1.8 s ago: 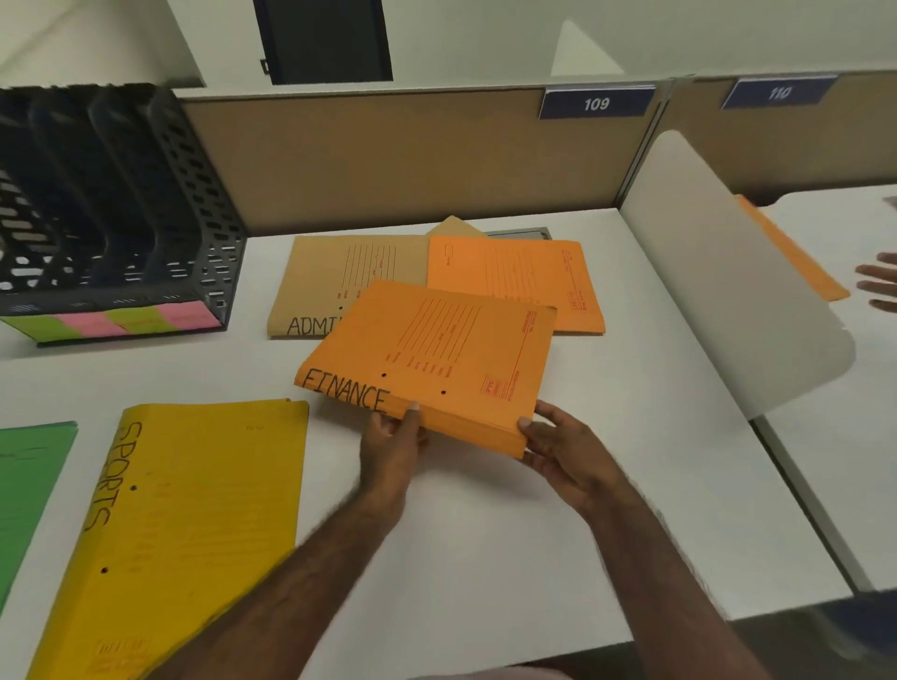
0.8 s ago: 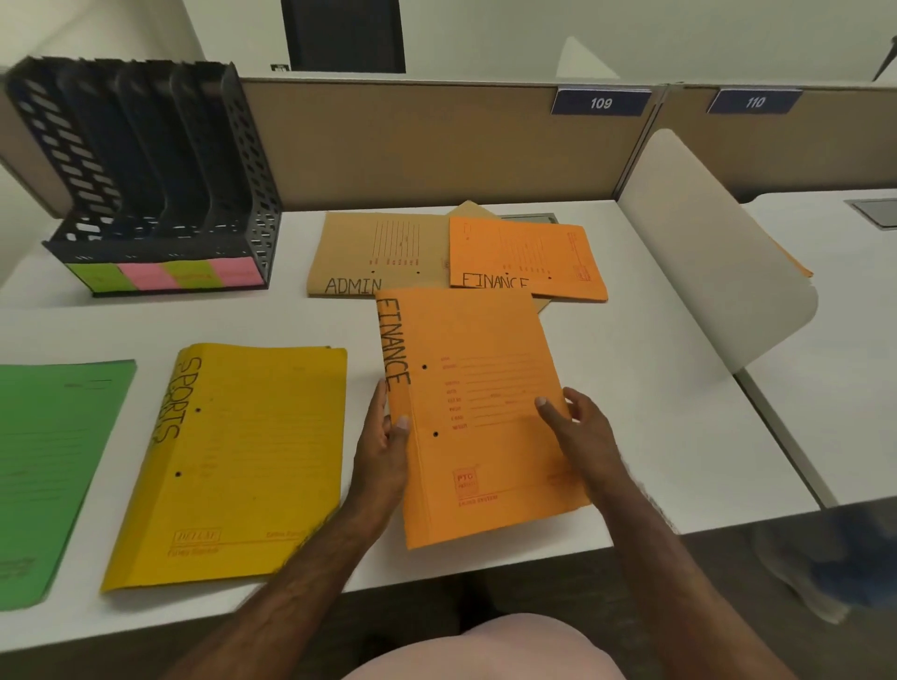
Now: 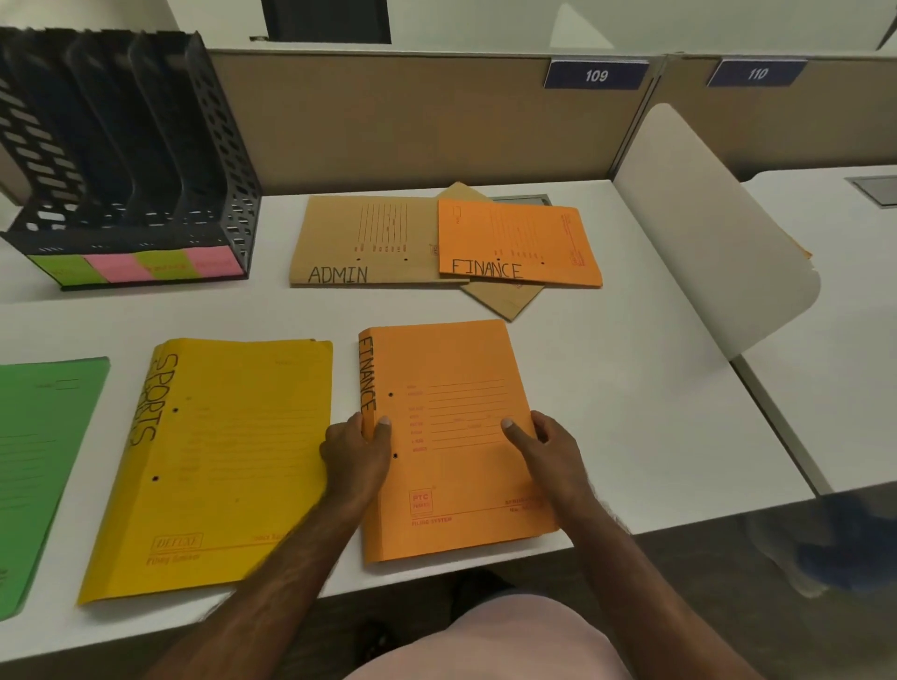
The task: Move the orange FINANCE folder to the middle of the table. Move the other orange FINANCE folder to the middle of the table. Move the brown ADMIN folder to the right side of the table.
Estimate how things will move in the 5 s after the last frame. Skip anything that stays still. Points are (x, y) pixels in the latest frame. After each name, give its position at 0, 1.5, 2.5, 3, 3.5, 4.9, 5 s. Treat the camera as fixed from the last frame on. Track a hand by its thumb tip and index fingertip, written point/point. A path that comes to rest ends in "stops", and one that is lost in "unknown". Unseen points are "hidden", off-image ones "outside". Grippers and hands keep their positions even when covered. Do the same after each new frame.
orange FINANCE folder: (451, 437) (425, 483) (425, 483) (425, 483) hidden hidden hidden
orange FINANCE folder: (517, 243) (511, 253) (490, 333) (476, 415) (454, 432) stops
left hand: (384, 416)/(383, 430) (455, 245)/(425, 245) (447, 355)/(441, 342) (401, 409)/(398, 392) (379, 413)/(387, 422) (422, 275)/(426, 283) (426, 278)/(427, 284)
right hand: (510, 416)/(521, 410) (593, 276)/(594, 276) (564, 420)/(571, 420) (562, 431)/(594, 415) (515, 438)/(541, 424) (455, 260)/(466, 270) (457, 256)/(466, 265)

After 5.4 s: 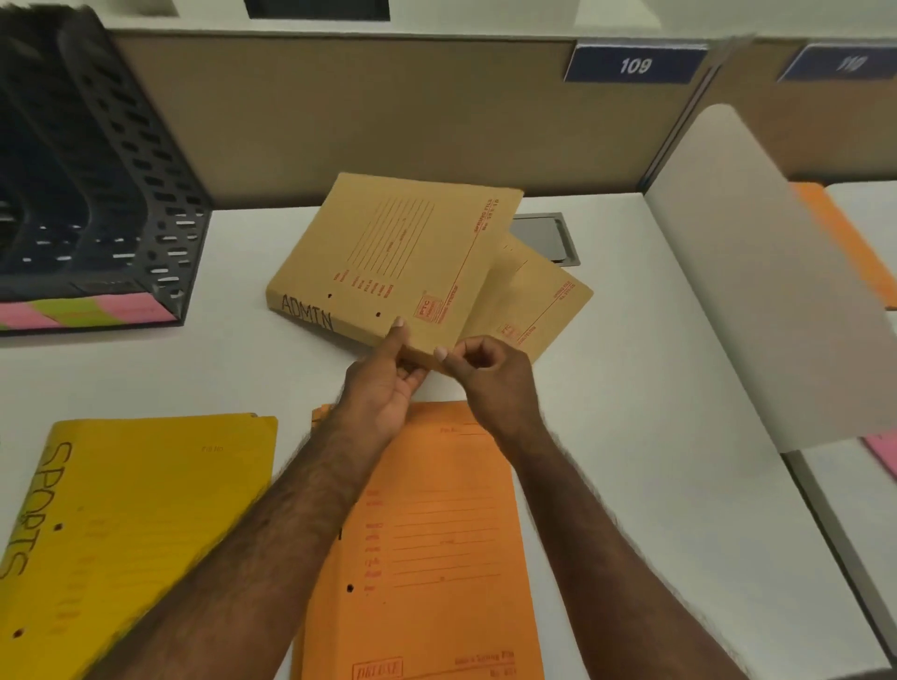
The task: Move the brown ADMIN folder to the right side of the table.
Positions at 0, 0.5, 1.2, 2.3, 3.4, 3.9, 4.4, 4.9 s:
brown ADMIN folder: (397, 264) (466, 294) (602, 448) (624, 483) (639, 536) stops
brown ADMIN folder: (521, 294) (521, 294) (521, 294) (521, 294) (473, 286) (504, 274) (605, 300) (701, 445)
left hand: (407, 330)/(410, 330) (433, 423)/(426, 400) (542, 588)/(557, 556) (667, 575)/(657, 613) (483, 320)/(446, 336) (496, 303)/(488, 302) (580, 352)/(584, 343) (667, 506)/(656, 475)
right hand: (440, 355)/(450, 366) (476, 524)/(496, 523) (804, 606)/(822, 558) (786, 547)/(798, 531) (537, 288)/(572, 263) (575, 263)/(597, 268) (692, 316)/(708, 320) (788, 486)/(802, 484)

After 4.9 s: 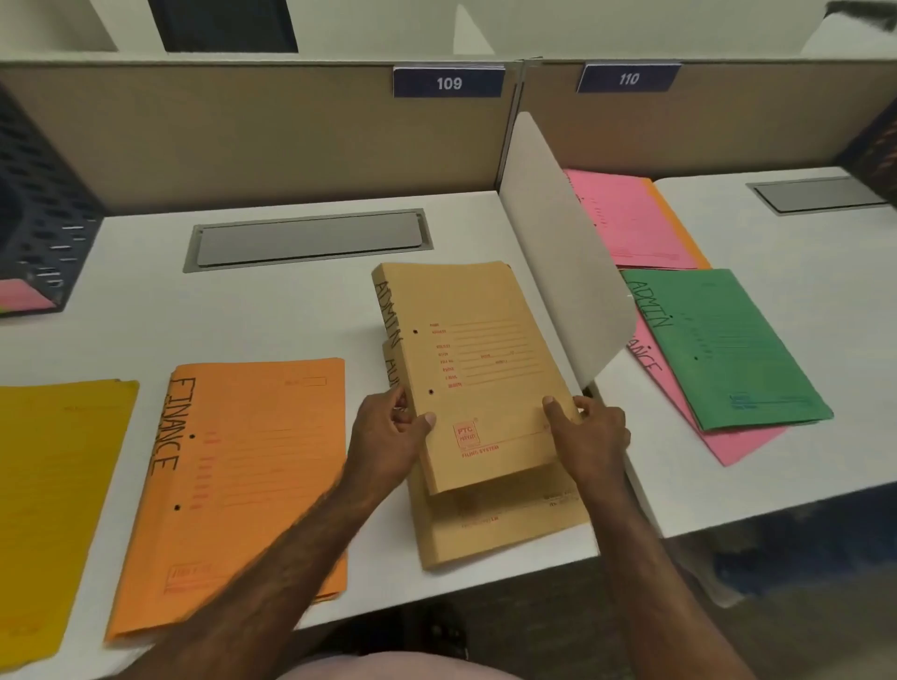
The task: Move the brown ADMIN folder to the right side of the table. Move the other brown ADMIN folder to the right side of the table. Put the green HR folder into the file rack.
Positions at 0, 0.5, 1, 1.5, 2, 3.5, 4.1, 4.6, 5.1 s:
brown ADMIN folder: (474, 367) (478, 425) (499, 374) stops
left hand: (431, 411)/(427, 389) (441, 482)/(439, 462) (393, 512)/(358, 470) (69, 645)/(27, 580) outside outside outside outside outside
right hand: (548, 398)/(576, 402) (556, 470)/(588, 463) (495, 504)/(528, 463) (181, 620)/(235, 532) outside outside outside outside outside

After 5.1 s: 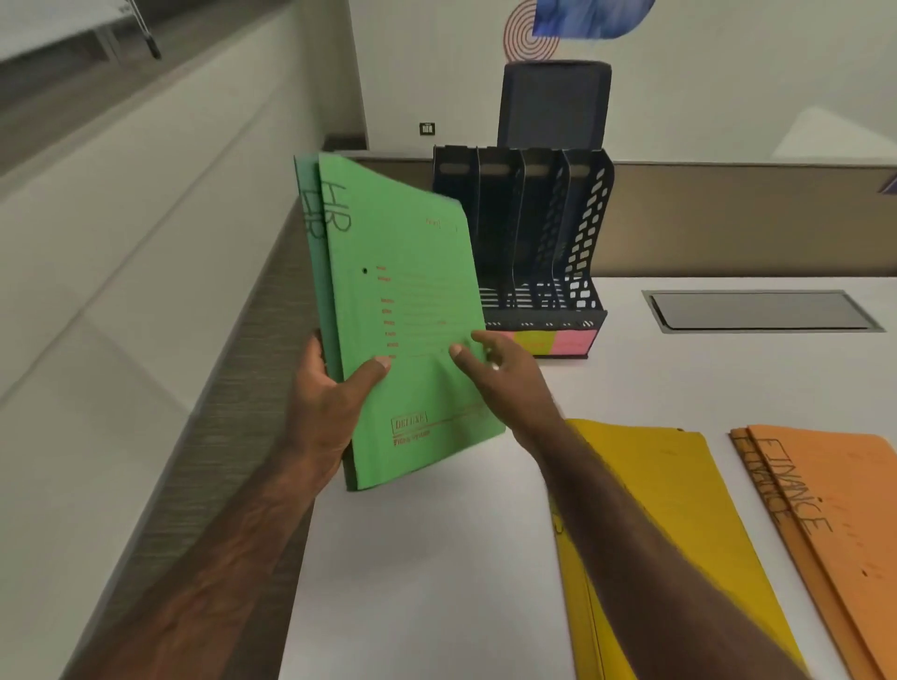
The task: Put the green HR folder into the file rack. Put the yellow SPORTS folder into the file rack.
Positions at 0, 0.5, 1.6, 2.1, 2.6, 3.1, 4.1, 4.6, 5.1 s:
green HR folders: (399, 322) (391, 131) (453, 162) (464, 179) (468, 219) stops
left hand: (386, 354)/(360, 321) (406, 185)/(378, 164) (458, 284)/(459, 275) (444, 299)/(450, 287) (444, 312)/(425, 283) (487, 373)/(465, 339) (619, 544)/(572, 501) (621, 531)/(562, 511) (641, 524)/(591, 501)
right hand: (453, 338)/(474, 325) (432, 202)/(432, 183) (458, 287)/(478, 253) (463, 295)/(471, 267) (477, 311)/(492, 275) (520, 386)/(552, 342) (707, 589)/(756, 545) (725, 576)/(761, 539) (725, 557)/(745, 531)

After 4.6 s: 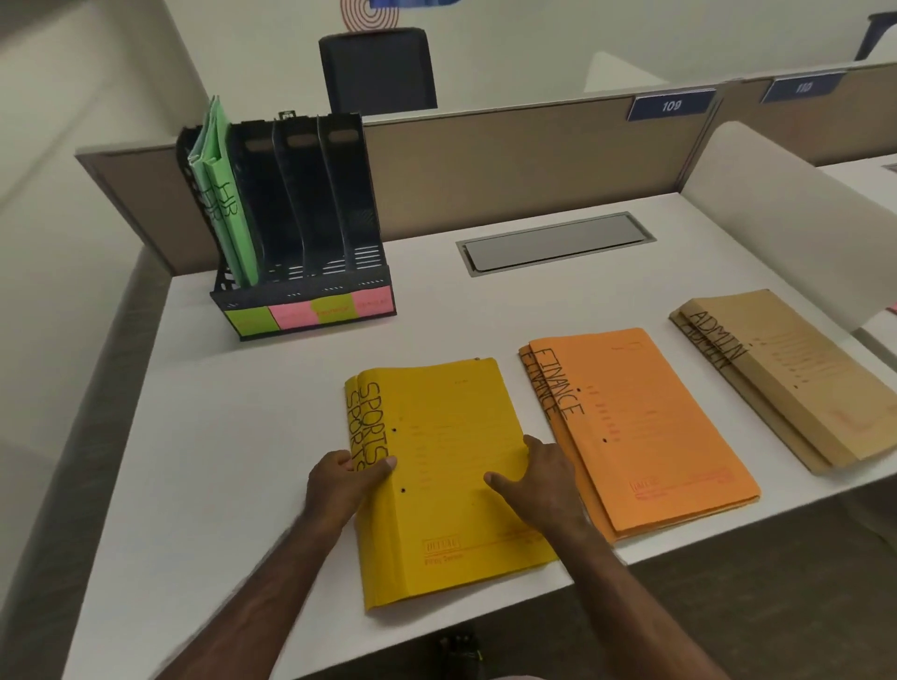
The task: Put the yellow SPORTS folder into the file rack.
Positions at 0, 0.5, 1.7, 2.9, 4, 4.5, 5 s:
yellow SPORTS folders: (446, 474) (432, 475) (201, 129) (239, 167) (245, 179) (232, 187) (232, 187)
left hand: (391, 458)/(356, 455) (396, 446)/(375, 439) (201, 152)/(172, 131) (249, 270)/(254, 257) (244, 266)/(246, 260) (253, 286)/(236, 273) (373, 325)/(358, 312)
right hand: (486, 472)/(527, 434) (483, 456)/(515, 432) (247, 172)/(243, 133) (259, 242)/(268, 180) (273, 276)/(292, 254) (285, 269)/(304, 244) (415, 327)/(434, 299)

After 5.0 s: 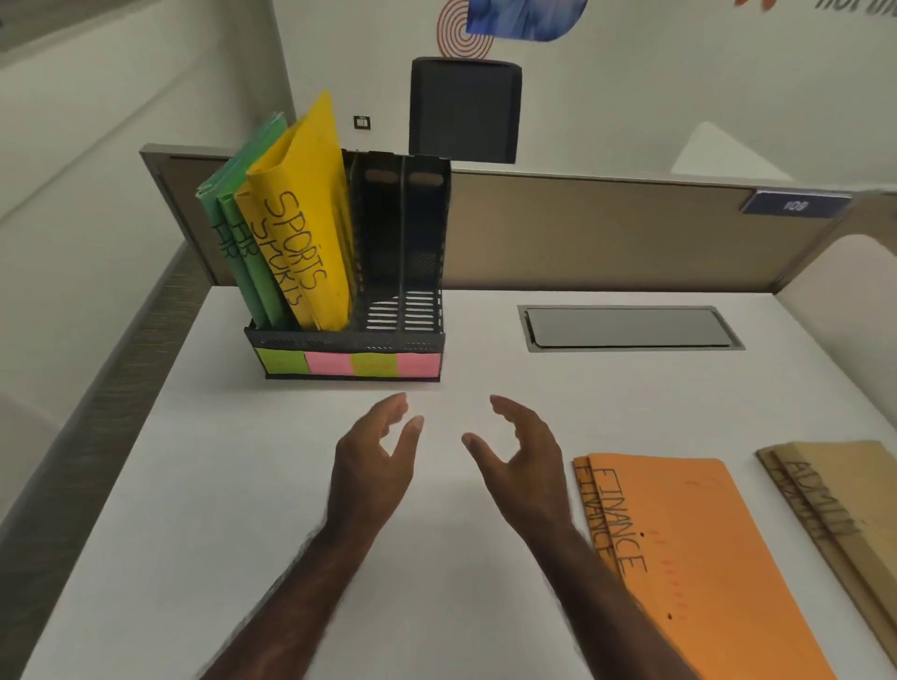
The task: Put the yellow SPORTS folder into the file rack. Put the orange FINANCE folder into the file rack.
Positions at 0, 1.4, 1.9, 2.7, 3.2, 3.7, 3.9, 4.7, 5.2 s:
orange FINANCE folder: hidden (650, 629) (611, 562) (373, 386) (275, 194) (344, 192) (354, 194) (353, 181) (352, 238)
orange FINANCE folder: (701, 568) (734, 616) (711, 592) (440, 368) (314, 183) (358, 190) (367, 192) (377, 179) (372, 236)
left hand: (423, 425)/(407, 400) (682, 600)/(636, 574) (701, 596)/(643, 535) (434, 405)/(398, 352) (325, 241)/(304, 204) (382, 257)/(347, 202) (379, 259)/(348, 208) (351, 303)/(360, 302) (363, 318)/(364, 296)
right hand: (473, 439)/(499, 403) (764, 592)/(799, 565) (743, 578)/(751, 561) (451, 373)/(467, 338) (330, 222)/(344, 191) (358, 263)/(362, 185) (356, 273)/(371, 200) (347, 282)/(366, 248) (359, 316)/(383, 281)

